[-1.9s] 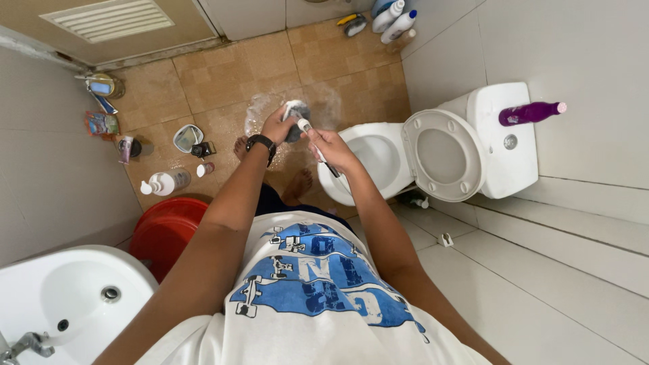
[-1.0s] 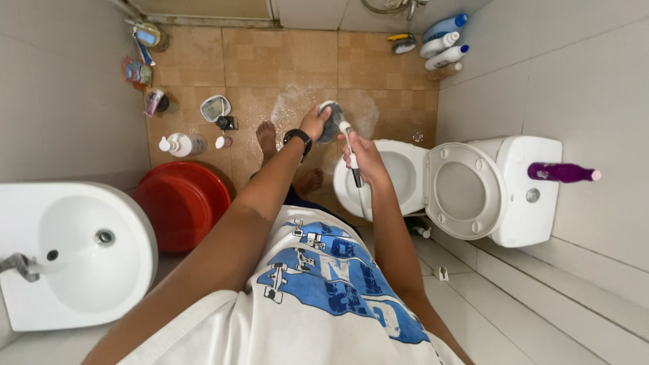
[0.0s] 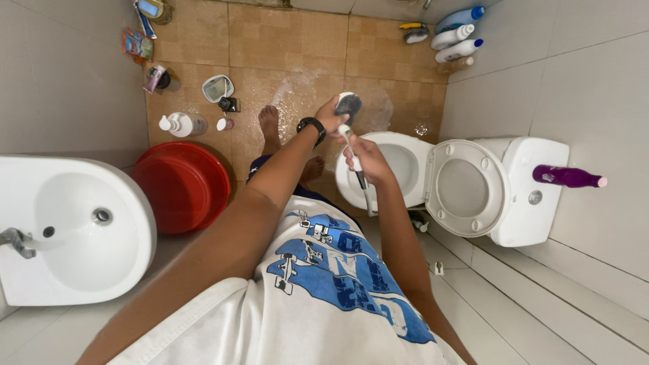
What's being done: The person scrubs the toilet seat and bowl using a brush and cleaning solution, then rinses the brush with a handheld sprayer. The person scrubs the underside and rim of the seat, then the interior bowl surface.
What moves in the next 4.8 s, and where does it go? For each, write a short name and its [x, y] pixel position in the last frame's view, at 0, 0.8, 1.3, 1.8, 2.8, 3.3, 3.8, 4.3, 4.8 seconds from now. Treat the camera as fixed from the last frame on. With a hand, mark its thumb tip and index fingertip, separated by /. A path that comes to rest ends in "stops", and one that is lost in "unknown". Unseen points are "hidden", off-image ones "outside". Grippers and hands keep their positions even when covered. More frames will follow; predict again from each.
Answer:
white scrub brush with dark bristles: [347, 109] [342, 114] [341, 118] [342, 122] [350, 121] [349, 114] [362, 108] [366, 105] [371, 100]
white handheld bidet sprayer: [353, 152] [363, 145] [364, 148] [358, 152] [363, 154] [376, 153] [384, 149] [384, 139] [376, 138]
left hand: [348, 116]/[347, 97] [341, 121]/[342, 102] [350, 108]/[347, 107] [349, 108]/[348, 119] [345, 134]/[354, 120] [354, 110]/[353, 107] [365, 101]/[359, 94] [368, 94]/[375, 88] [372, 92]/[378, 87]
right hand: [355, 135]/[342, 141] [364, 131]/[350, 134] [362, 134]/[349, 139] [363, 136]/[349, 141] [366, 134]/[352, 142] [378, 135]/[363, 141] [389, 132]/[372, 137] [393, 121]/[377, 126] [383, 121]/[368, 127]

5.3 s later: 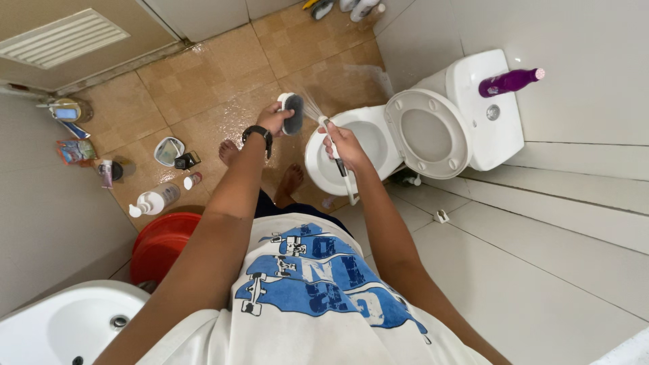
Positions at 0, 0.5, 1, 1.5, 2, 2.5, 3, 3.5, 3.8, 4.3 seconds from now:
white scrub brush with dark bristles: [291, 114] [277, 129] [267, 141] stops
white handheld bidet sprayer: [332, 143] [306, 157] [290, 162] [276, 160] [242, 160] [242, 172] [254, 186] [266, 201] [271, 211] [274, 225]
left hand: [292, 112]/[289, 105] [280, 139]/[276, 123] [268, 144]/[267, 133] [276, 147]/[278, 147] [235, 152]/[242, 153] [240, 170]/[247, 169] [256, 183]/[260, 184] [264, 193]/[268, 198] [272, 199]/[274, 206] [274, 217]/[270, 228]
right hand: [326, 126]/[316, 136] [305, 150]/[297, 156] [289, 161]/[287, 169] [276, 158]/[272, 166] [244, 153]/[244, 156] [248, 165]/[253, 170] [264, 177]/[269, 183] [261, 182]/[259, 189] [273, 201]/[269, 208] [273, 225]/[277, 225]

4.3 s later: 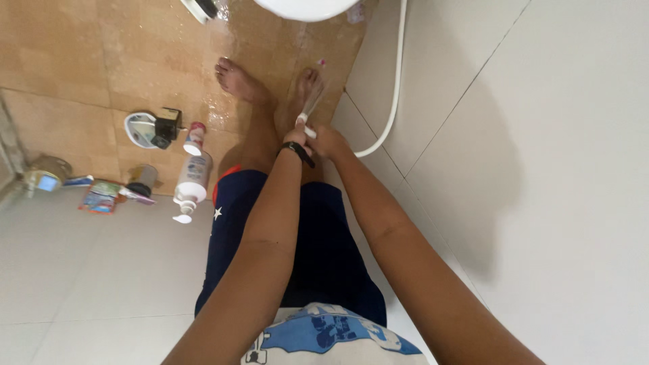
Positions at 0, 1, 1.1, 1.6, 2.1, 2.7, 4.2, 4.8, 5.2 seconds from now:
white handheld bidet sprayer: [309, 130] [325, 115] [328, 111] [331, 104] [335, 121] [302, 134] [136, 121] [154, 87] [135, 45]
left hand: [301, 117]/[310, 130] [306, 117]/[311, 120] [305, 115]/[309, 117] [300, 115]/[298, 113] [298, 121]/[296, 121] [264, 122]/[267, 123] [124, 113]/[130, 103] [141, 75]/[152, 66] [121, 30]/[131, 19]
right hand: [305, 139]/[310, 131] [322, 123]/[329, 122] [323, 119]/[331, 118] [325, 116]/[334, 117] [331, 134]/[340, 129] [294, 144]/[308, 143] [143, 132]/[157, 131] [157, 97]/[174, 103] [143, 61]/[151, 63]

